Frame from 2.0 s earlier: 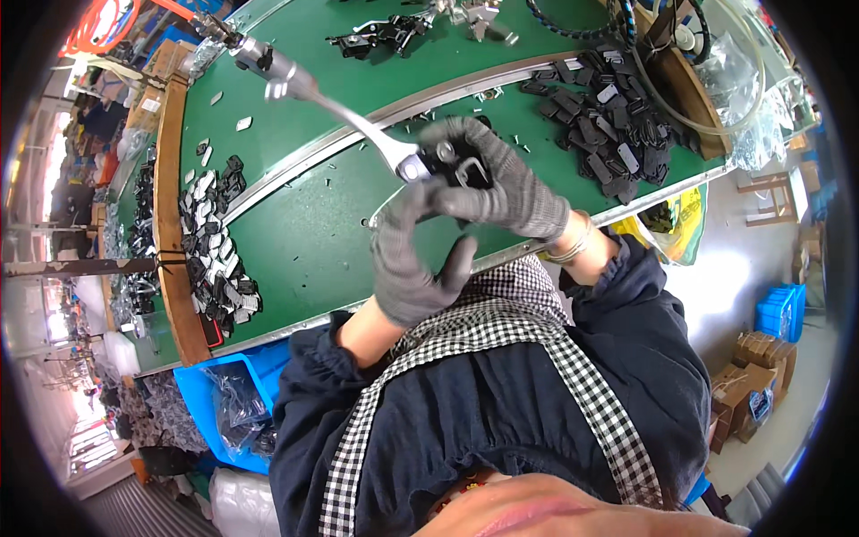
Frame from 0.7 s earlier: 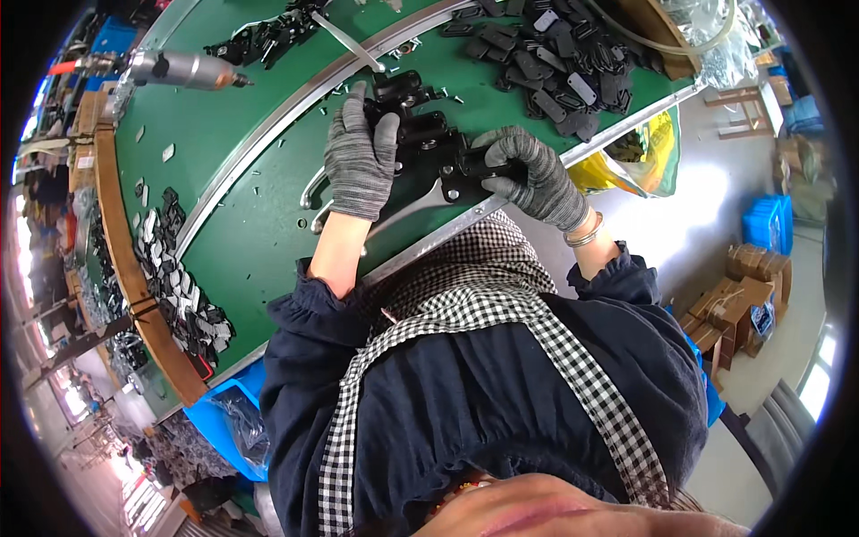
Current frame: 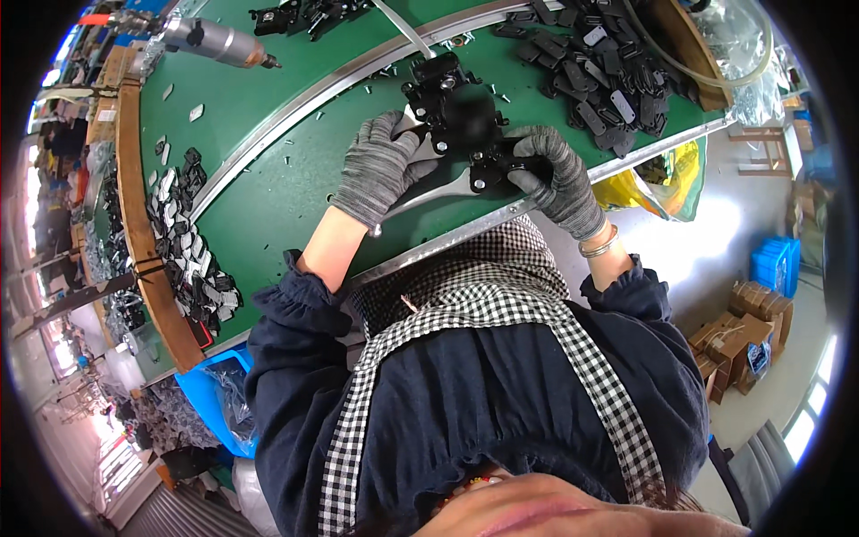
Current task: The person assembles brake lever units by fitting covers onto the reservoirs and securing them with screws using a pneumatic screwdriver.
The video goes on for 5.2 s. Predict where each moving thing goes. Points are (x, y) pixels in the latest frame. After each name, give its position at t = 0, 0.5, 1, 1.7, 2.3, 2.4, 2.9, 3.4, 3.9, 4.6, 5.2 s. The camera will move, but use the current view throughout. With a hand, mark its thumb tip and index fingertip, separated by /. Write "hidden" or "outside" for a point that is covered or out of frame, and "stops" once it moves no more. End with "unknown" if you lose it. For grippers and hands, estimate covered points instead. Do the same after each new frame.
brake lever unit with silver handle: (483, 176) (493, 157) (489, 158) stops
brake lever unit with silver handle: (444, 140) (456, 114) stops
brake lever unit with silver handle: (423, 105) (436, 83) stops
bunch of black and white gaskets: (212, 291) (212, 291) (212, 291) (212, 291) (212, 291) (197, 289) (222, 264) (296, 197) (277, 184) stops
left hand: (428, 165)/(414, 136) (422, 142)/(417, 111) (399, 150)/(397, 133) (393, 162)/(387, 143) (224, 253)/(212, 254) (210, 262)/(190, 271) (210, 235)/(192, 246) (281, 142)/(262, 141) (347, 173)/(326, 160) (423, 78)/(432, 62) (421, 79)/(428, 73)
right hand: (511, 174)/(519, 151) (524, 156)/(531, 133) (518, 161)/(526, 137) (546, 146)/(557, 117) (584, 64)/(582, 46) (594, 54)/(593, 38) (603, 75)/(606, 57) (538, 53)/(523, 28) (530, 87)/(529, 71) (453, 70)/(454, 66) (467, 72)/(468, 55)

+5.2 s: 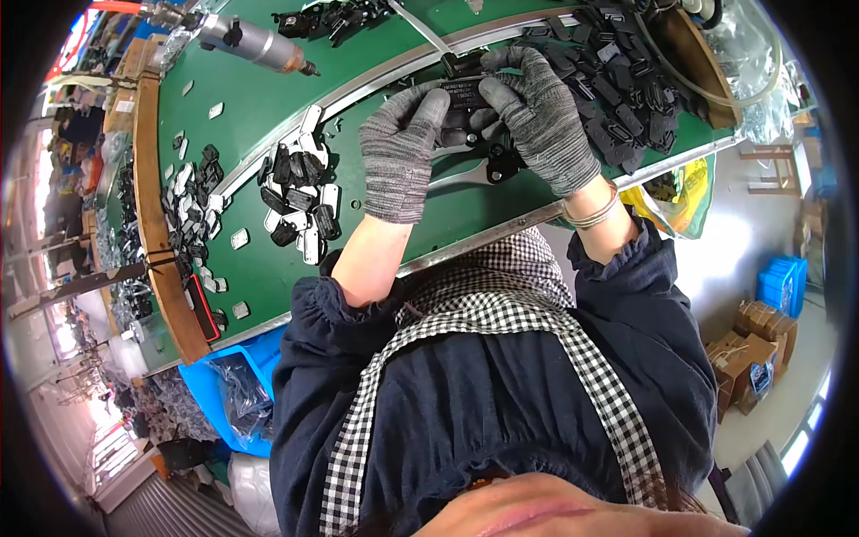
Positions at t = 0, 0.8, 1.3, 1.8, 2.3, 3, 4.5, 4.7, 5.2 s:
black reservoir cover: (463, 94) (467, 55) (471, 62) stops
black reservoir cover: hidden hidden hidden hidden (584, 86) (438, 86) (472, 122) (482, 114) (503, 97)
left hand: (439, 92)/(445, 85) (423, 65)/(420, 59) (464, 62)/(457, 55) (401, 131)/(379, 123) (352, 111)/(354, 115) (414, 98)/(436, 99) (468, 126)/(453, 113) (455, 122)/(441, 115) (504, 157)/(484, 127)
right hand: (483, 86)/(484, 70) (471, 41)/(478, 37) (478, 54)/(484, 43) (572, 68)/(575, 56) (583, 83)/(589, 70) (448, 101)/(451, 77) (475, 149)/(473, 112) (500, 111)/(499, 88) (572, 102)/(578, 90)

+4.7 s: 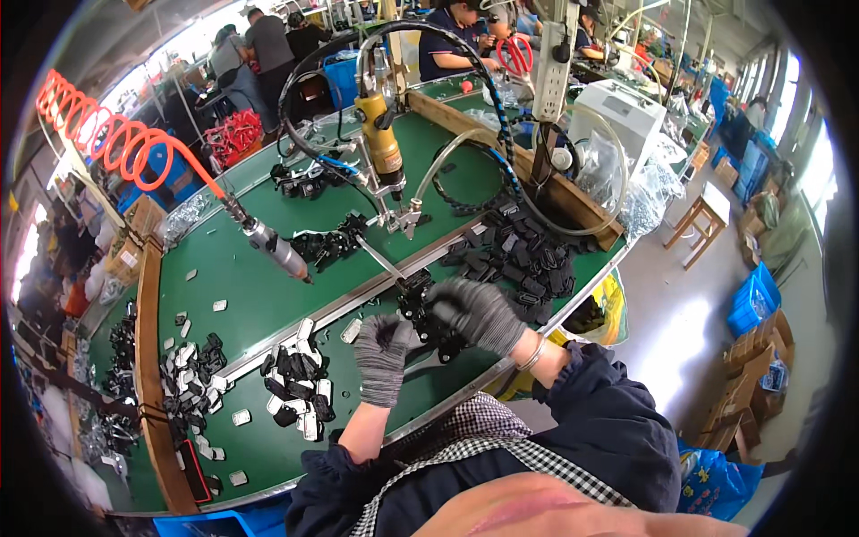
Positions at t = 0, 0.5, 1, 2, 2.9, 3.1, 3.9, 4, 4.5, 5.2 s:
black reservoir cover: (428, 316) (441, 302) stops
black reservoir cover: hidden hidden hidden (508, 282) (434, 293) (430, 294) (465, 327) stops
left hand: (411, 324)/(401, 321) (450, 344)/(431, 326) (432, 317)/(418, 300) (349, 331)/(344, 321) (423, 295)/(420, 280) (422, 297)/(419, 285) (468, 343)/(446, 319) (472, 339)/(452, 316) stops
right hand: (438, 310)/(435, 296) (486, 290)/(489, 281) (443, 292)/(448, 286) (505, 289)/(508, 276) (444, 287)/(434, 282) (439, 290)/(436, 279) (467, 320)/(471, 309) (466, 321)/(470, 311) (467, 314)/(464, 321) (469, 311)/(460, 321)

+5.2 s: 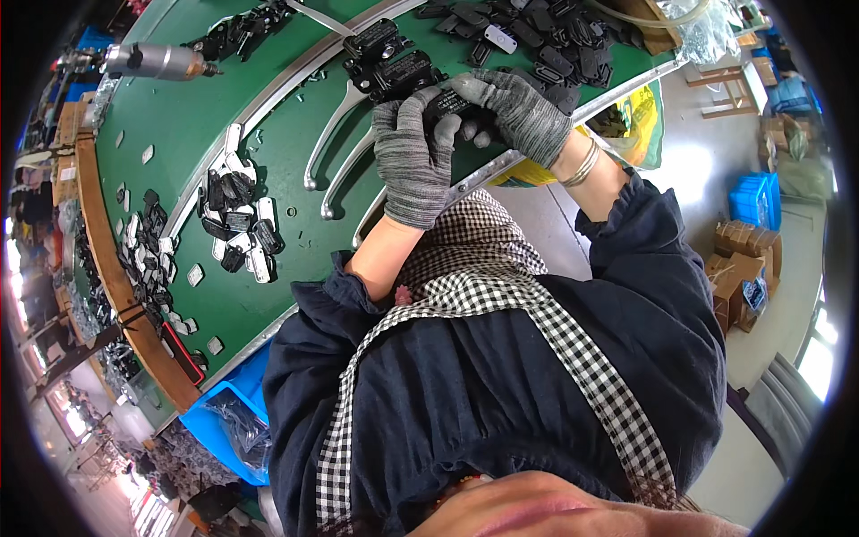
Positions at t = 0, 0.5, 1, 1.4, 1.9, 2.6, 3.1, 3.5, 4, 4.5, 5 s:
left hand: (459, 114)/(433, 88) (456, 113)/(429, 86) (465, 116)/(433, 90) (461, 119)/(424, 89) (464, 122)/(423, 91) (463, 126)/(415, 88) (467, 115)/(435, 87) stops
right hand: (461, 80)/(445, 95) (462, 78)/(446, 95) (451, 90)/(450, 87) (459, 94)/(449, 81) (462, 99)/(448, 81) (466, 116)/(446, 99) (465, 123)/(448, 89) (471, 106)/(452, 78) (478, 106)/(463, 77) unknown

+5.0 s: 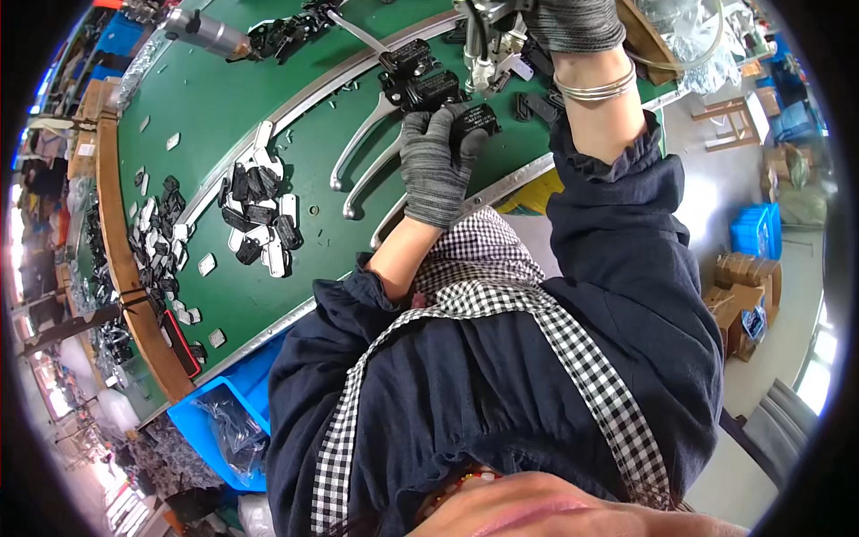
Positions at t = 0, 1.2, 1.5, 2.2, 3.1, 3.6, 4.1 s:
brake lever unit with silver handle: (459, 138) (457, 142) (452, 146) (451, 147) (449, 155) stops
yellow pneumatic screwdriver with screw feeder: (486, 20) (473, 32) (452, 57) (445, 68) (451, 12) (427, 9) (430, 29)
left hand: (482, 132)/(460, 106) (482, 131)/(455, 106) (485, 137)/(456, 113) (483, 137)/(460, 116) (435, 116)/(405, 89) (447, 104)/(427, 81) (448, 102)/(425, 81)

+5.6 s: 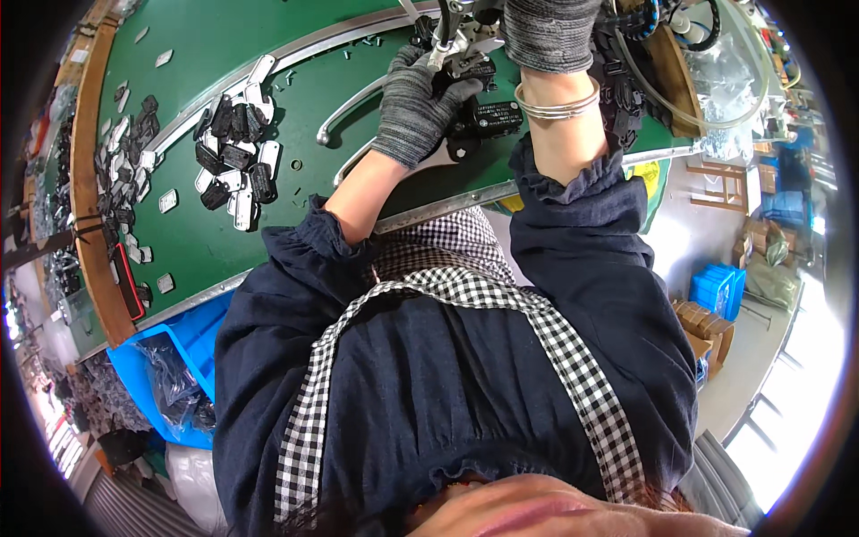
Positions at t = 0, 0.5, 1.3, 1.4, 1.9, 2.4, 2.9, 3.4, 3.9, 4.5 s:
brake lever unit with silver handle: (463, 144) (463, 144) (463, 144) (463, 144) (463, 144) (463, 144) (463, 144) (463, 144) (463, 144) (459, 123)
brake lever unit with silver handle: (425, 36) (425, 36) (427, 45) (427, 44) (427, 45) (424, 41) (428, 42) (428, 43) (421, 46) (433, 54)
yellow pneumatic screwdriver with screw feeder: (459, 16) outside outside outside outside outside outside outside outside outside
left hand: (477, 88)/(466, 61) (450, 87)/(442, 52) (455, 51)/(442, 27) (456, 51)/(441, 27) (460, 48)/(444, 27) (462, 48)/(443, 16) (461, 52)/(446, 29) (466, 51)/(441, 17) (438, 61)/(410, 24) (382, 140)/(366, 82)

